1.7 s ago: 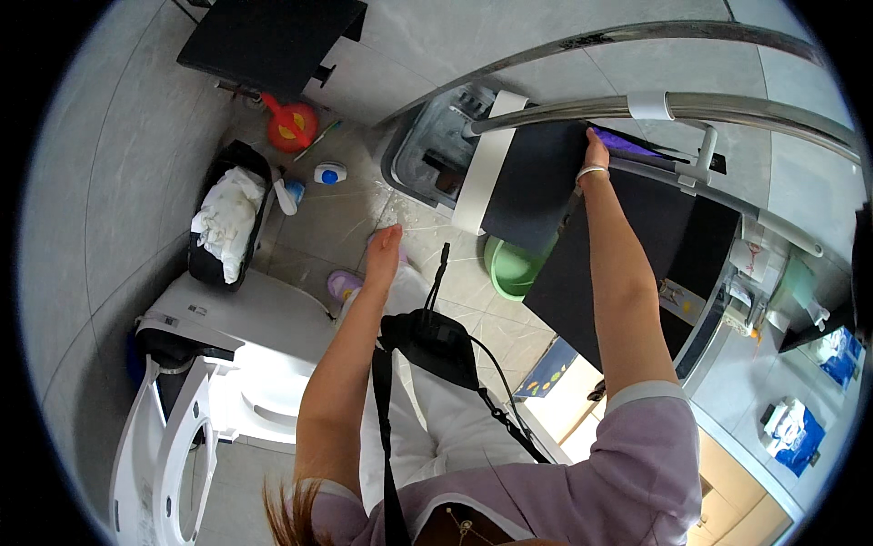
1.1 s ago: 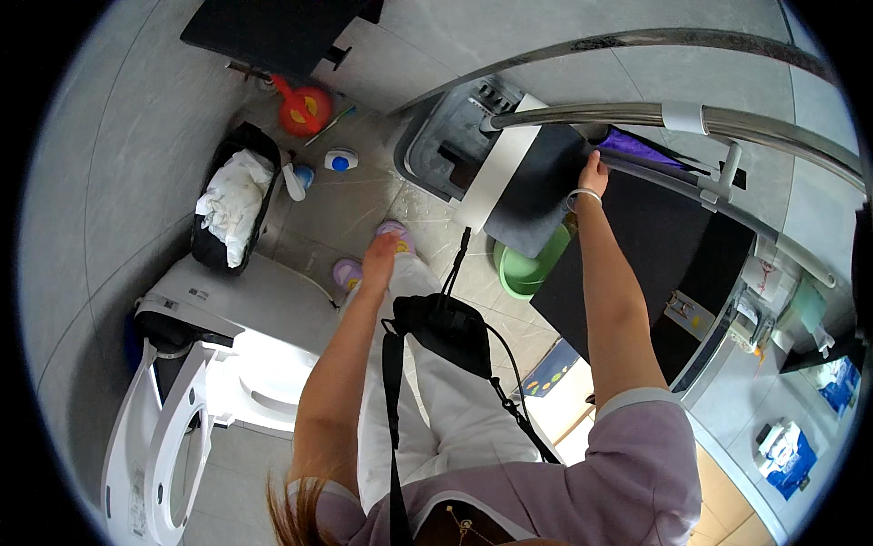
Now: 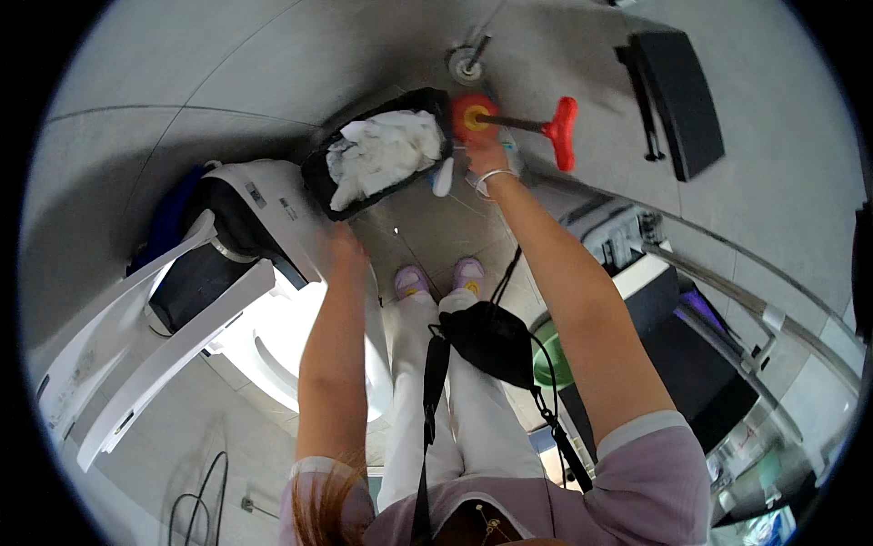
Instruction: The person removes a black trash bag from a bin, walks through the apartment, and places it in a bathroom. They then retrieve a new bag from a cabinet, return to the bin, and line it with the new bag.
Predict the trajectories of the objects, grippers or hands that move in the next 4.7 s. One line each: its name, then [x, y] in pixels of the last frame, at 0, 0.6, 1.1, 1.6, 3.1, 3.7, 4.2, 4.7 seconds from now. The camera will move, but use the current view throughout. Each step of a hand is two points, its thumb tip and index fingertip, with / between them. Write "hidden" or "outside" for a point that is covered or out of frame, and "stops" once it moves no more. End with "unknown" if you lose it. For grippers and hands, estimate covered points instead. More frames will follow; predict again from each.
black trash bag filled with tissues: [381, 153] [376, 155] [378, 156] [371, 164] outside outside outside outside
left hand: [332, 224]/[338, 230] [335, 223]/[342, 217] [343, 235]/[342, 241] [319, 203]/[321, 208] outside outside outside outside
right hand: [462, 144]/[459, 136] [448, 127]/[453, 129] [479, 103]/[474, 102] [451, 128]/[458, 128] outside outside outside outside

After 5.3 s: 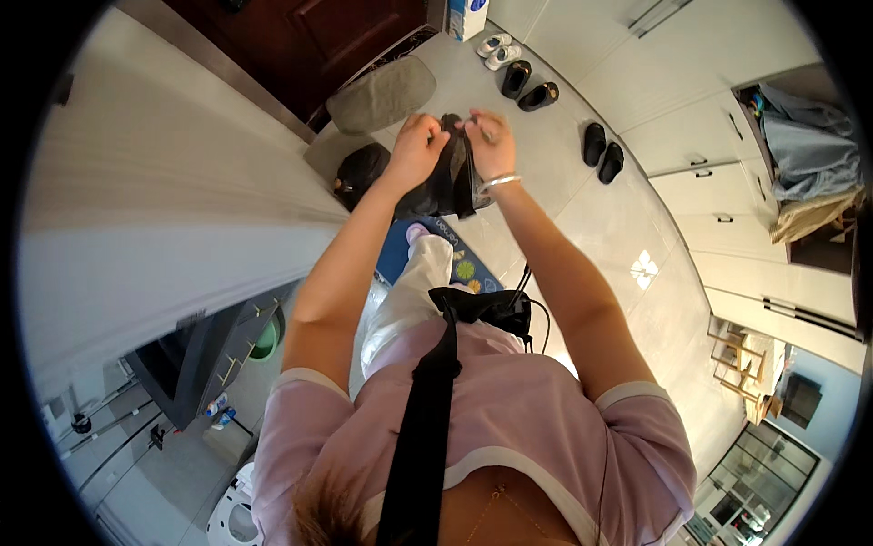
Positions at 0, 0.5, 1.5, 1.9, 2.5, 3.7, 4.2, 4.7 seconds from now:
black trash bag filled with tissues: [445, 180] [436, 105] [390, 160] [405, 156] hidden hidden hidden hidden
left hand: [449, 135]/[435, 136] [386, 134]/[379, 136] [386, 219]/[379, 221] [392, 194]/[382, 196] [712, 127]/[704, 138] [720, 282]/[718, 283] [728, 332]/[727, 332] [737, 376]/[737, 376]
right hand: [471, 125]/[468, 128] [489, 95]/[488, 98] [402, 189]/[405, 185] [423, 222]/[426, 221] [546, 237]/[545, 240] [689, 366]/[686, 365] [693, 418]/[694, 416] [703, 436]/[703, 435]

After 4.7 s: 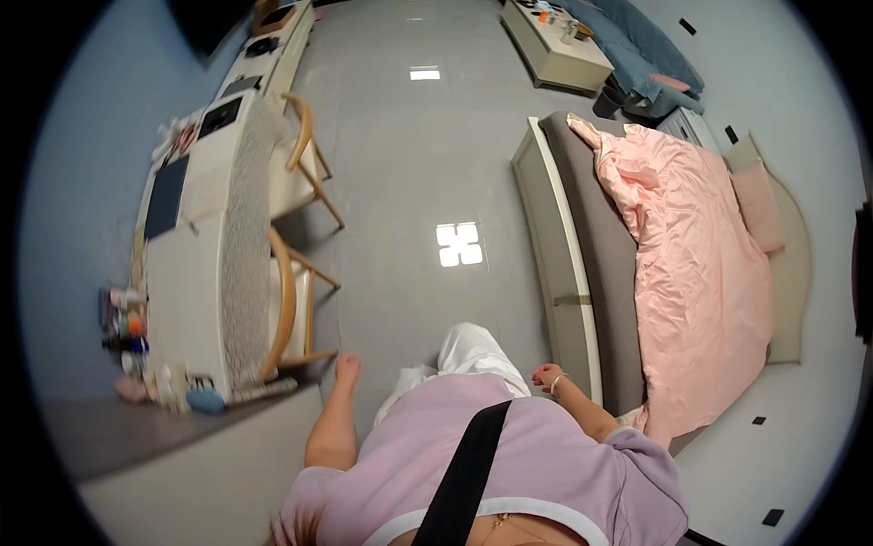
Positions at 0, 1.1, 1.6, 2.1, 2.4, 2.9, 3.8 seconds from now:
cream cabinet door: [282, 79] [282, 79] [282, 79] [279, 88] [283, 83] [292, 58] [299, 58]
left hand: [358, 359]/[362, 363] [319, 80]/[319, 83] [294, 85]/[287, 90] [279, 105]/[274, 110] [296, 96]/[289, 98] [308, 87]/[307, 87] [274, 84]/[270, 83]
right hand: [536, 374]/[535, 374] [378, 42]/[376, 47] [319, 42]/[319, 46] [307, 72]/[306, 75] [292, 68]/[290, 68] [304, 62]/[304, 60] [305, 56]/[306, 54]

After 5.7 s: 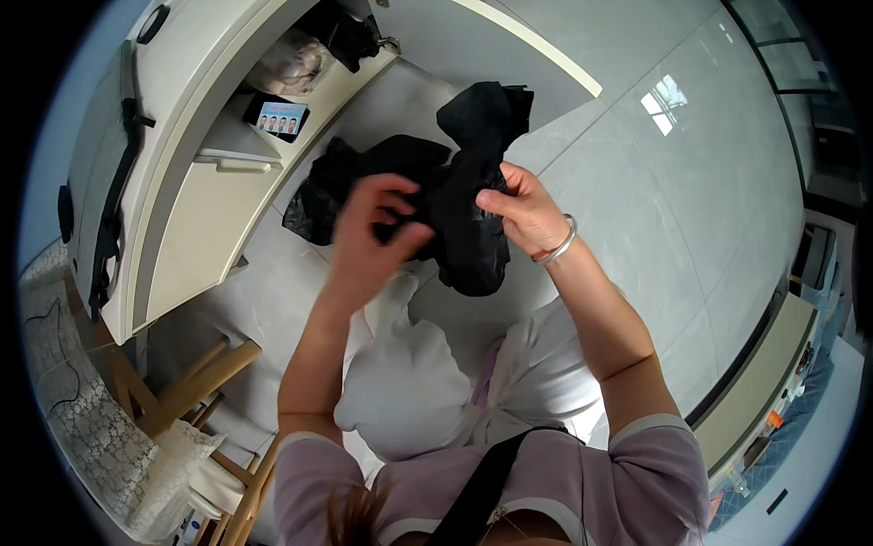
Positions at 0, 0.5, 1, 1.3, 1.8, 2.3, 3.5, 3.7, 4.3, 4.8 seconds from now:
cream cabinet door: [491, 57] [491, 57] [491, 57] [491, 57] [491, 57] [491, 57] [491, 57] [491, 57] [491, 57] [428, 84]
bundle of black plastic bags: [362, 188] [350, 211] [359, 211] [360, 211] [365, 223] [361, 232] [374, 198] [338, 72] [321, 51] [321, 51]
empty black plastic bag: [475, 191] [472, 209] [482, 229] [487, 235] [528, 219] [631, 237] [524, 236] stops
left hand: [404, 222]/[387, 195] [425, 202]/[417, 187] [446, 217]/[437, 213] [460, 223]/[449, 209] [366, 258]/[337, 224] [319, 280]/[307, 271] [324, 193]/[339, 167] [300, 192]/[304, 169] [322, 210]/[334, 196] [352, 214]/[342, 196]
right hand: [479, 190]/[477, 184] [470, 213]/[491, 211] [473, 213]/[481, 215] [466, 239]/[481, 220] [586, 183]/[575, 175] [689, 261]/[686, 257] [396, 161]/[393, 167] [344, 4]/[328, 12] [342, 89]/[322, 75] [449, 179]/[445, 138]

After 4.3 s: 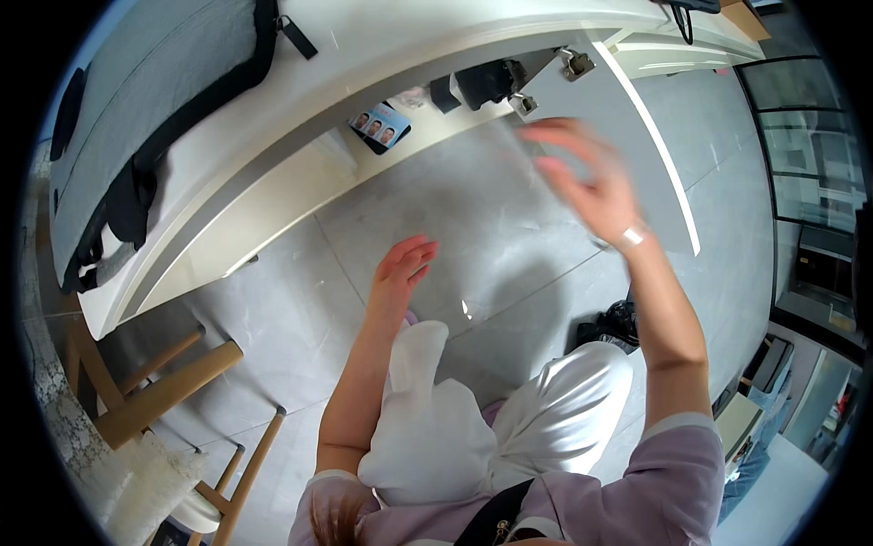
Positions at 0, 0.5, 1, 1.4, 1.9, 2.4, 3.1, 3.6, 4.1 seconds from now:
cream cabinet door: [621, 136] [592, 186] [517, 156] [513, 126] stops
empty black plastic bag: [607, 328] [607, 328] [607, 328] [613, 359] [801, 461] hidden hidden hidden hidden
left hand: [415, 252]/[425, 237] [485, 286]/[482, 265] [513, 272]/[495, 216] [538, 281]/[545, 252] [792, 427]/[828, 332] unknown
right hand: [548, 165]/[534, 134] [606, 300]/[601, 255] [641, 322]/[659, 314] [578, 352]/[592, 339] [752, 473]/[760, 467] unknown

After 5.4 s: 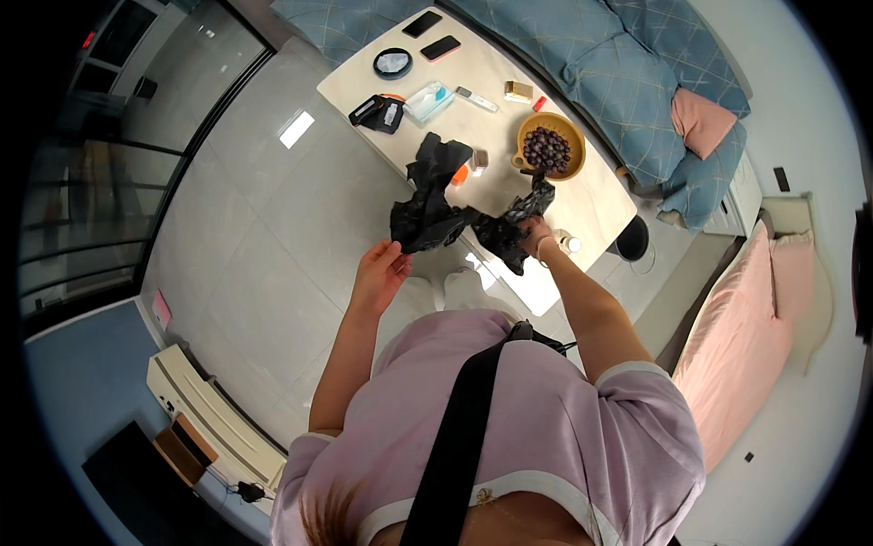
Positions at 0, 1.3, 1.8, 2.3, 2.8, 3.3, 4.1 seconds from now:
empty black plastic bag: [461, 216] [193, 141] [159, 107] [146, 67] [148, 45] [141, 53] [142, 55]
left hand: [396, 243]/[397, 245] [188, 166]/[188, 162] [136, 167]/[133, 166] [140, 89]/[133, 91] [140, 53]/[140, 54] [125, 71]/[123, 75] [132, 73]/[134, 73]
right hand: [525, 237]/[526, 224] [185, 156]/[193, 151] [201, 45]/[196, 43] [156, 41]/[153, 44] [157, 27]/[156, 27] [161, 26]/[160, 30] [151, 38]/[153, 38]

